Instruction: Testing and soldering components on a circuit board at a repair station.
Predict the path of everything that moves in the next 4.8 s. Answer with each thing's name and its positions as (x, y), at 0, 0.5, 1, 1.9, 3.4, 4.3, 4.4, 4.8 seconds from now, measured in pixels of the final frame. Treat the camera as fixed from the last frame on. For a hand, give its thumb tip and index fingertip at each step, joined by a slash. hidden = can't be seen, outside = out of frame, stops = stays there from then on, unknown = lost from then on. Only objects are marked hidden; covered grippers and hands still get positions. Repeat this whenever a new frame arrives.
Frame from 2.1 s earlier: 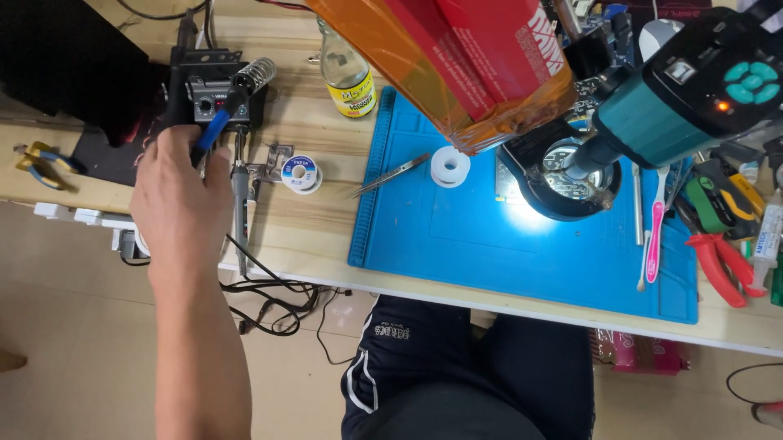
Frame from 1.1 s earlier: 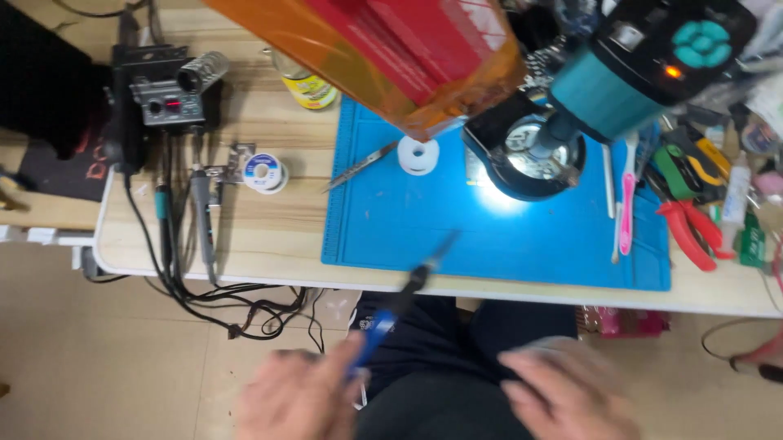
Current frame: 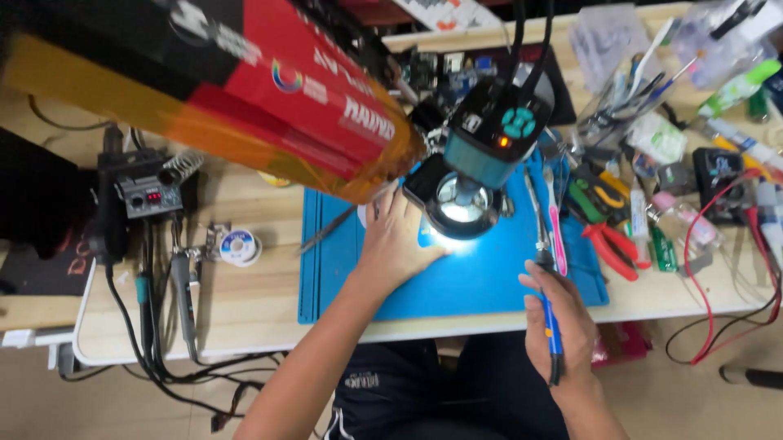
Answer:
blue-handled soldering iron: (546, 297) (528, 266) (525, 267) (523, 269) (510, 303) (535, 266) (533, 265) (526, 260)
left hand: (449, 250)/(424, 183) (462, 225)/(443, 182) (455, 225)/(435, 180) (434, 244)/(409, 181) (471, 290)/(466, 302) (428, 225)/(421, 231) (430, 225)/(424, 230) (433, 223)/(428, 231)
right hand: (532, 302)/(536, 274) (514, 275)/(515, 244) (511, 277)/(511, 249) (509, 277)/(509, 250) (483, 303)/(487, 285) (523, 258)/(523, 253) (524, 256)/(522, 253) (515, 250)/(512, 245)

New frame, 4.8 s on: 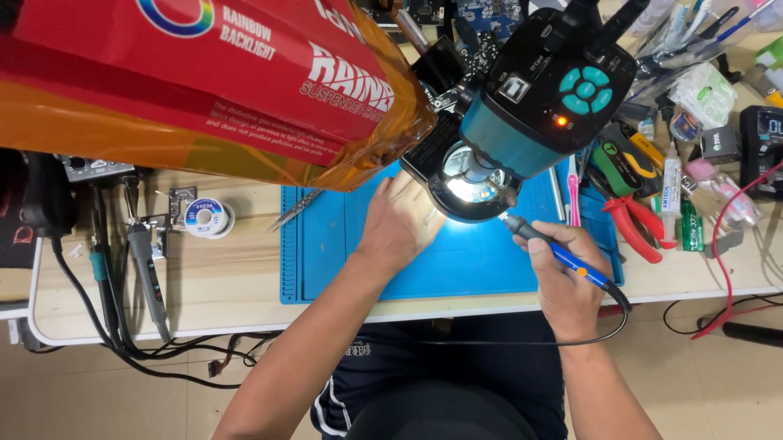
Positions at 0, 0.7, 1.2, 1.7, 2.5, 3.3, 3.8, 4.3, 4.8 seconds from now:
left hand: (437, 196)/(431, 205) (430, 206)/(423, 218) (438, 210)/(425, 219) stops
right hand: (533, 233)/(530, 225) (522, 245)/(521, 232) (523, 257)/(524, 241) (523, 260)/(522, 238) (525, 258)/(520, 241) (524, 257)/(523, 238) stops

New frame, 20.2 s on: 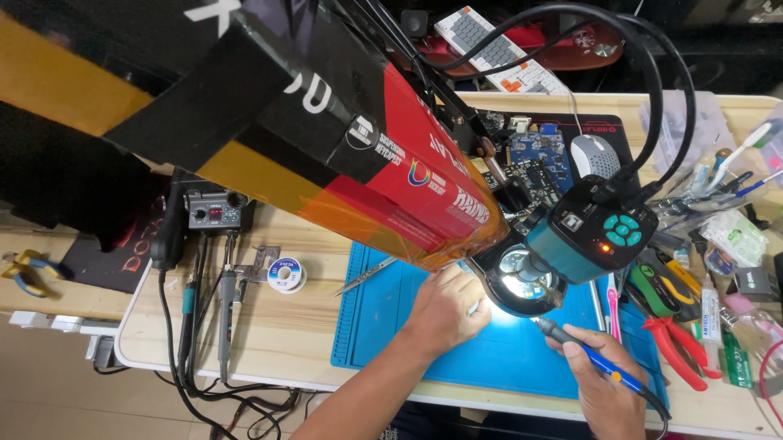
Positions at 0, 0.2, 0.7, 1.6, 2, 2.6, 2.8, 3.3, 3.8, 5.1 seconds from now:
blue-handled soldering iron: (579, 346) (580, 347) (595, 353) (621, 375) outside outside outside (284, 358) (272, 299) (213, 220)
small white spool: (472, 308) (472, 308) (469, 301) (396, 268) stops
left hand: (478, 297)/(469, 304) (477, 297)/(468, 305) (472, 292)/(467, 302) (423, 282)/(400, 248) outside outside outside (289, 389)/(285, 375) (271, 316)/(269, 302) (214, 239)/(215, 232)
right hand: (567, 338)/(566, 324) (570, 340)/(569, 324) (582, 344)/(581, 326) (610, 373)/(615, 356) outside/(501, 439) outside outside outside outside outside/(521, 429)

